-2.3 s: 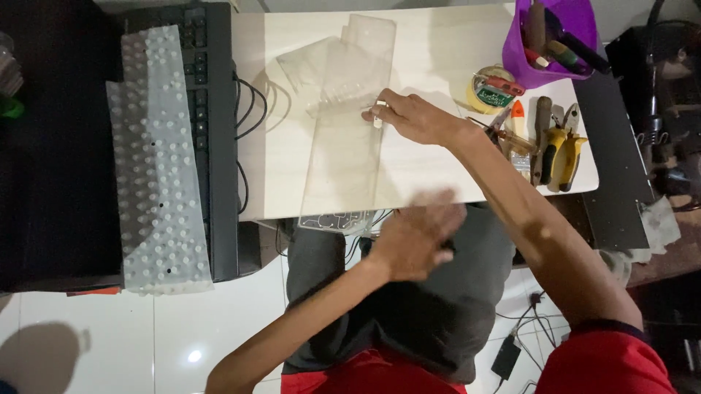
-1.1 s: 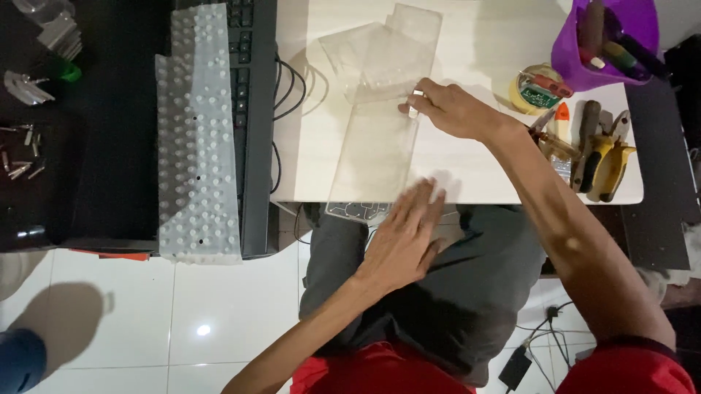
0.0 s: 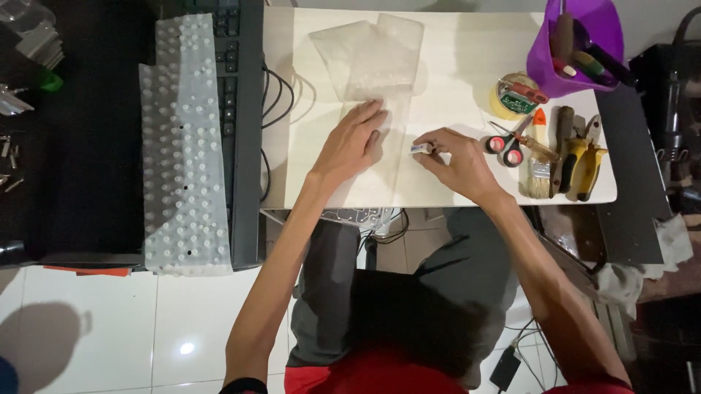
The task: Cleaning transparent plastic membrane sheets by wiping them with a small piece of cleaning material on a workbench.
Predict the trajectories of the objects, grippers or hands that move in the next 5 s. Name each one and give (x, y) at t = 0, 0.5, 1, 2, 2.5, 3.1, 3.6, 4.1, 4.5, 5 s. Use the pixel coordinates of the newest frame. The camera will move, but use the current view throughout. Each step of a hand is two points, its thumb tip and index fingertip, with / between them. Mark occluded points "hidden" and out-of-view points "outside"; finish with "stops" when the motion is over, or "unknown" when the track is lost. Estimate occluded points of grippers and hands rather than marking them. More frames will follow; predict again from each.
small white eraser: (421, 148) (403, 148) (404, 142) (407, 182) (412, 183) (419, 170) (417, 144) (405, 151) (408, 125) (405, 126)
left hand: (376, 134)/(387, 115) (390, 138)/(392, 117) (390, 140)/(394, 117) (344, 75)/(330, 76) (358, 81)/(355, 69) (312, 51)/(313, 54) (356, 108)/(377, 100) (389, 143)/(385, 145) (378, 153)/(381, 151) (436, 291)/(426, 286)
right hand: (420, 157)/(415, 143) (409, 155)/(398, 147) (400, 148)/(396, 140) (384, 183)/(396, 186) (388, 179)/(402, 188) (407, 164)/(396, 159) (415, 153)/(411, 134) (407, 155)/(394, 142) (410, 128)/(410, 120) (402, 122)/(404, 124)

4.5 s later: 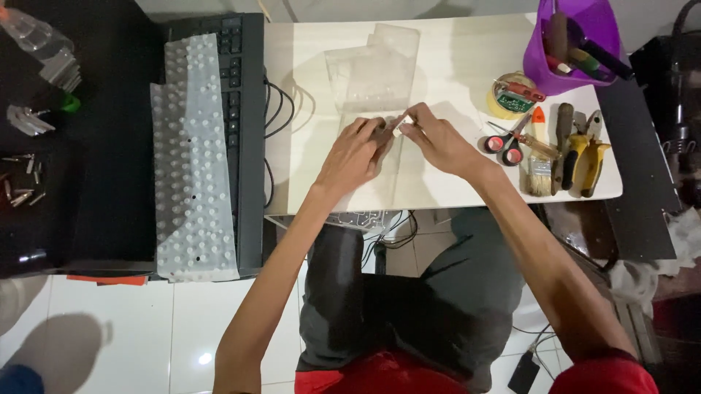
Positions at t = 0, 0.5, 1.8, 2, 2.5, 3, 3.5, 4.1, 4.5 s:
small white eraser: (402, 126) (399, 127) (402, 126) (402, 125) (406, 126) (398, 135) (407, 146) (414, 139) (406, 142)
left hand: (376, 155)/(378, 153) (434, 288)/(425, 283) unknown
right hand: (404, 129)/(404, 121) (395, 123)/(398, 126) (400, 126)/(401, 126) (399, 122)/(405, 126) (404, 127)/(399, 116) (397, 142)/(395, 129) (405, 153)/(402, 140) (410, 151)/(409, 139) (403, 148)/(403, 140)

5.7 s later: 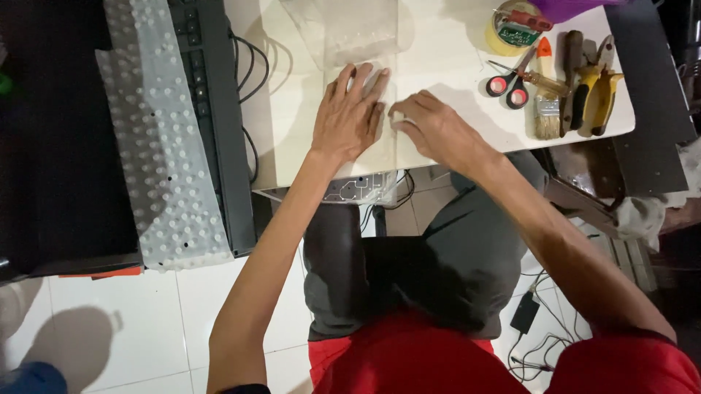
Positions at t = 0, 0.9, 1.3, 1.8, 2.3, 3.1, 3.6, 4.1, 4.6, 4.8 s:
small white eraser: (398, 116) (401, 134) (399, 109) (395, 80) (401, 91) (397, 88) (393, 83) (401, 108) (399, 123) (396, 129)
right hand: (396, 124)/(395, 114) (399, 138)/(398, 135) (398, 116)/(397, 117) (391, 89)/(390, 75) (397, 104)/(392, 89) (396, 94)/(393, 88) (392, 90)/(390, 80) (398, 119)/(392, 106) (396, 132)/(394, 122) (396, 132)/(394, 125)

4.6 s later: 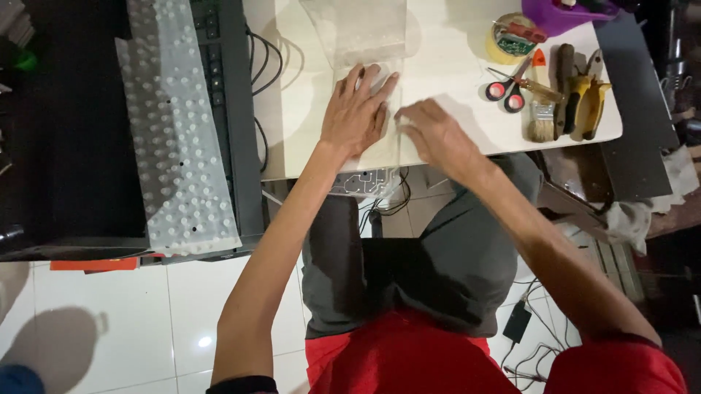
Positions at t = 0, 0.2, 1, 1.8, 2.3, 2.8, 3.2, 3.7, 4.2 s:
small white eraser: (404, 120) (401, 126) (407, 94) (397, 99) (406, 117) (405, 147) (401, 113) (401, 104) (407, 126)
right hand: (401, 128)/(399, 119) (401, 129)/(399, 122) (406, 100)/(402, 101) (398, 107)/(396, 102) (404, 125)/(402, 123) (403, 152)/(398, 144) (400, 120)/(400, 117) (402, 109)/(400, 104) (406, 133)/(407, 135)

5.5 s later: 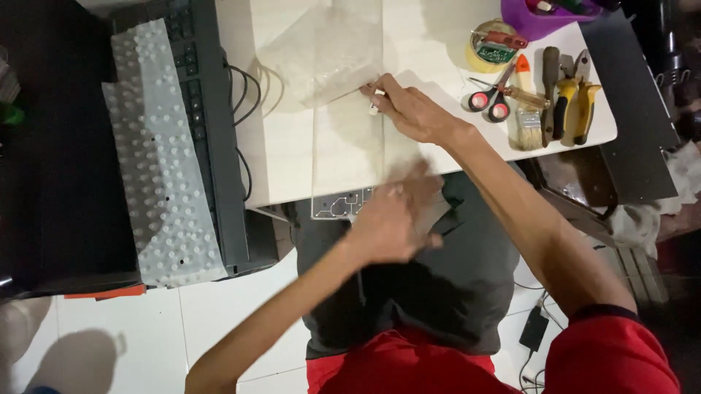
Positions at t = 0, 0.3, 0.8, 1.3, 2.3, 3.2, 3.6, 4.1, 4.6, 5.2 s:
small white eraser: (376, 104) (376, 103) (377, 98) (377, 96) (411, 139) (420, 155) (384, 96) (389, 125) (384, 89) (382, 121)
left hand: (441, 240)/(416, 194) (438, 238)/(436, 241) (450, 223)/(459, 208) (470, 254)/(457, 256) (378, 144)/(385, 144) (349, 126)/(367, 102) (358, 128)/(374, 97) (362, 133)/(373, 102) (370, 128)/(369, 95) (383, 141)/(368, 92)
right hand: (376, 99)/(369, 92) (377, 100)/(375, 98) (373, 93)/(377, 95) (373, 89)/(377, 92) (412, 133)/(401, 138) (403, 165)/(390, 152) (385, 105)/(376, 90) (391, 132)/(381, 121) (384, 95)/(378, 80) (387, 126)/(378, 119)

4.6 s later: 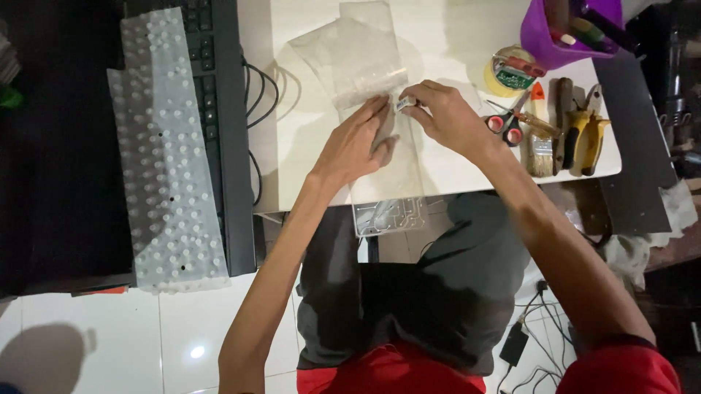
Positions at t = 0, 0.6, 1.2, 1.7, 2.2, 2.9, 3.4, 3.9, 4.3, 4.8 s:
small white eraser: (405, 104) (400, 136) (400, 117) (403, 130) (404, 145) (401, 133) (401, 145) (402, 140) (403, 111) (403, 147)
left hand: (388, 142)/(389, 109) (400, 156)/(388, 106) (402, 158)/(389, 106) (403, 157)/(389, 105) (400, 159)/(390, 106) (405, 159)/(391, 106) (403, 164)/(391, 106) (404, 169)/(391, 106) (407, 176)/(390, 107) (406, 179)/(392, 107)
right hand: (405, 110)/(400, 95) (405, 142)/(396, 133) (404, 129)/(398, 121) (402, 133)/(397, 129) (406, 148)/(403, 144) (402, 137)/(398, 134) (399, 147)/(401, 143) (405, 145)/(398, 137) (400, 116)/(398, 110) (404, 151)/(400, 145)

